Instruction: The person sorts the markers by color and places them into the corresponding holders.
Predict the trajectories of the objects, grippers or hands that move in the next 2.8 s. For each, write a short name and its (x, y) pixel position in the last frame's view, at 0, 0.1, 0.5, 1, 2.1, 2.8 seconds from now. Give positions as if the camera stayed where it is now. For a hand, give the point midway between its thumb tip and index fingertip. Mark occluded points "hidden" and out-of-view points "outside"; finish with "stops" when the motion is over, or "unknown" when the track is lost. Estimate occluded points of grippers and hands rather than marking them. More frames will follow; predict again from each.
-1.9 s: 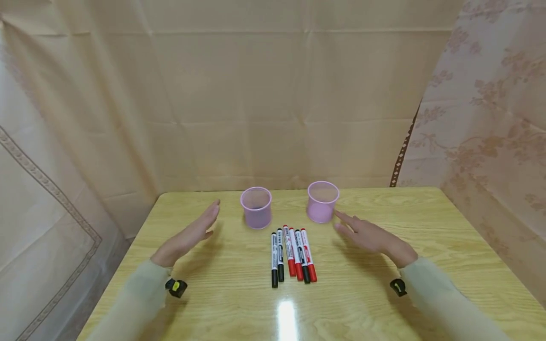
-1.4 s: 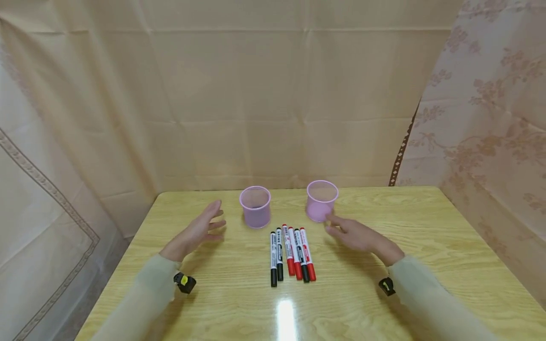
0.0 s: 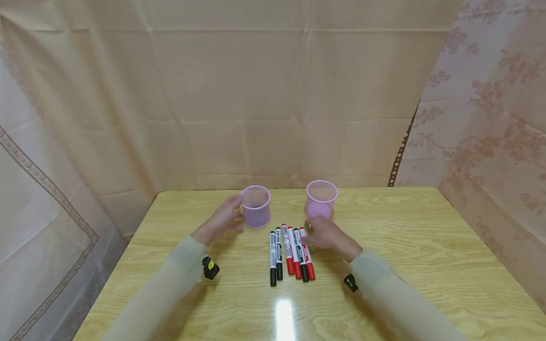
white marker with red cap: (306, 253) (309, 253) (318, 253) stops
left hand: (243, 197) (242, 196) (246, 194) (250, 193) (254, 190) (254, 190)

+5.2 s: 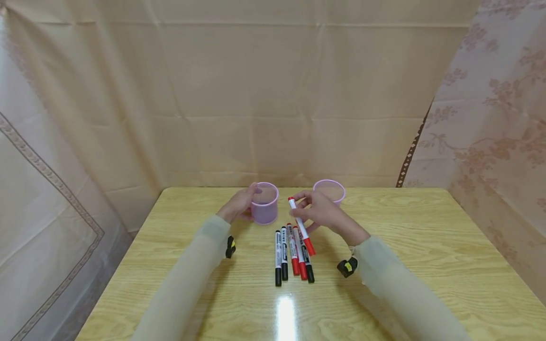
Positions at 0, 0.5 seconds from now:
white marker with red cap: (301, 225) (294, 216)
right hand: (292, 208) (288, 196)

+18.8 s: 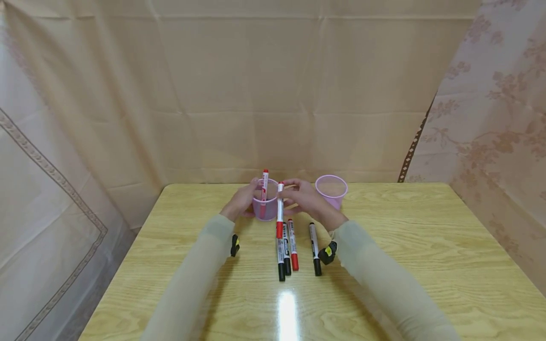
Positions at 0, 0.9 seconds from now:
white marker with red cap: (280, 210) (280, 196)
right hand: (280, 190) (284, 176)

